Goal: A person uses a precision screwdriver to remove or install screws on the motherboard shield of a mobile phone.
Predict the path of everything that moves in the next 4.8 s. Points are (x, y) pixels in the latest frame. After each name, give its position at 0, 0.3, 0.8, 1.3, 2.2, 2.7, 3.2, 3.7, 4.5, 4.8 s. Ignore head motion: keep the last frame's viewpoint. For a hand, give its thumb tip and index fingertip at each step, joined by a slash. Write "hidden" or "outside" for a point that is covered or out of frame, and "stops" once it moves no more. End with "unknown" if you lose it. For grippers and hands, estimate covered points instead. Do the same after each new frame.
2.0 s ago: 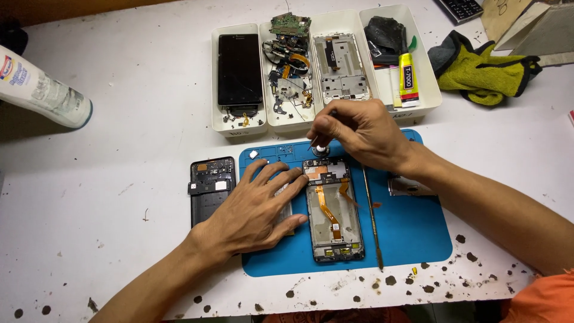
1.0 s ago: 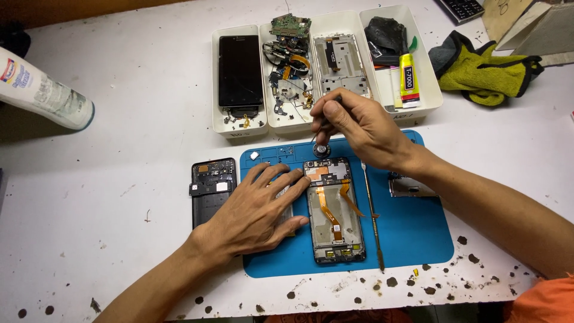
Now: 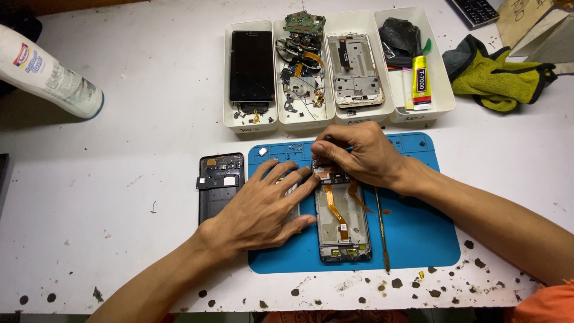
precision screwdriver: (327, 141) (327, 141) (327, 142) (322, 150) (314, 153) (316, 151) (314, 147) (317, 150) stops
right hand: (314, 150)/(313, 151) (313, 150)/(313, 152) (313, 149)/(314, 152) (309, 159)/(310, 155) (310, 160)/(305, 144) (312, 159)/(309, 144) (312, 154)/(303, 135) (317, 154)/(315, 143) (321, 158)/(313, 148) (321, 157)/(316, 146)

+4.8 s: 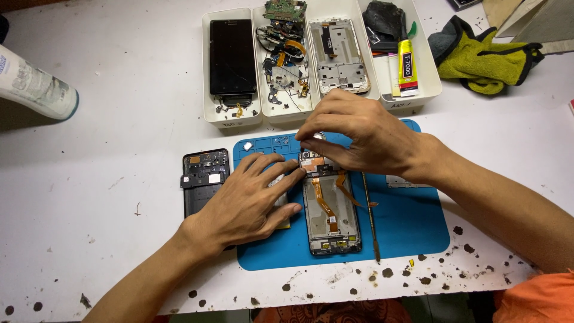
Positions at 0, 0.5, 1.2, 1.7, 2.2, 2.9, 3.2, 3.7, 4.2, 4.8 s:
right hand: (306, 149)/(299, 138) (304, 152)/(297, 141) (304, 151)/(292, 142) (300, 154)/(291, 139) (300, 158)/(287, 142) (301, 154)/(287, 142) (299, 155)/(289, 142) (297, 158)/(288, 141) (301, 153)/(289, 140) (300, 154)/(289, 143)

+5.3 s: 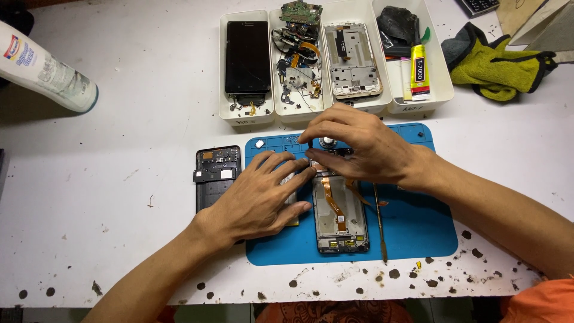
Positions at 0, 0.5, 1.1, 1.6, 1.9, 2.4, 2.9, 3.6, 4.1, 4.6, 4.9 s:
precision screwdriver: (310, 145) (311, 144) (312, 144) (313, 144) (324, 127) (368, 137) (360, 135) (369, 147) (371, 150) (375, 155) (381, 147)
right hand: (310, 156)/(302, 141) (313, 152)/(303, 141) (315, 149)/(305, 140) (315, 148)/(305, 139) (328, 133)/(325, 127) (355, 143)/(353, 139) (359, 146)/(340, 138) (369, 146)/(350, 141) (372, 157)/(336, 135) (380, 160)/(338, 135) (379, 157)/(372, 148)

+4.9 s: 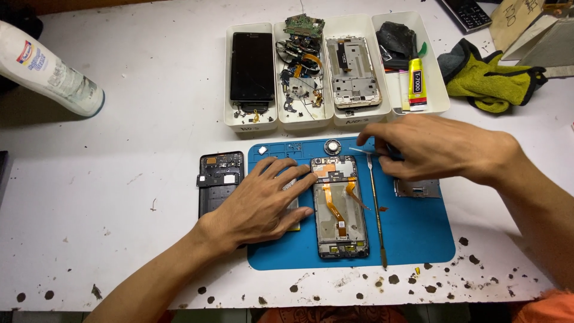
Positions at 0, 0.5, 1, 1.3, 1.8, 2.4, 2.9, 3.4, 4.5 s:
precision screwdriver: (380, 155) (340, 143) (339, 146) (339, 145) (338, 146) (323, 148) (316, 153) (320, 148) (369, 132)
right hand: (379, 164)/(371, 156) (327, 150)/(326, 147) (327, 146)/(326, 146) (329, 145)/(328, 146) (328, 146)/(327, 146) (319, 153)/(313, 137) (313, 159)/(309, 137) (319, 154)/(316, 136) (371, 129)/(373, 107)

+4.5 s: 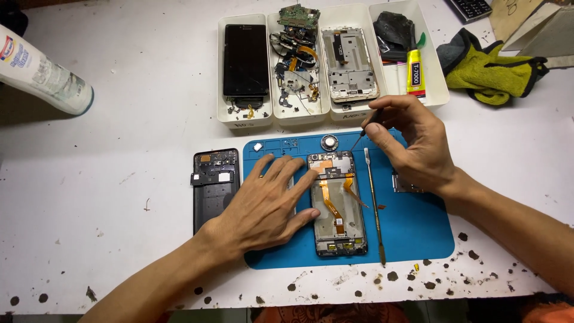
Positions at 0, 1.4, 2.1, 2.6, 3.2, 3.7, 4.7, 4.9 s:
precision screwdriver: (367, 127) (360, 132) (360, 133) (359, 133) (352, 140) (338, 141) (337, 148) (337, 147)
left hand: (316, 211)/(317, 173) (331, 216)/(332, 169) stops
right hand: (369, 124)/(371, 102) (361, 133)/(362, 118) (361, 130)/(365, 117) (360, 131)/(363, 118) (354, 140)/(349, 125) (346, 142)/(325, 129) (344, 146)/(326, 127) (342, 146)/(327, 128)

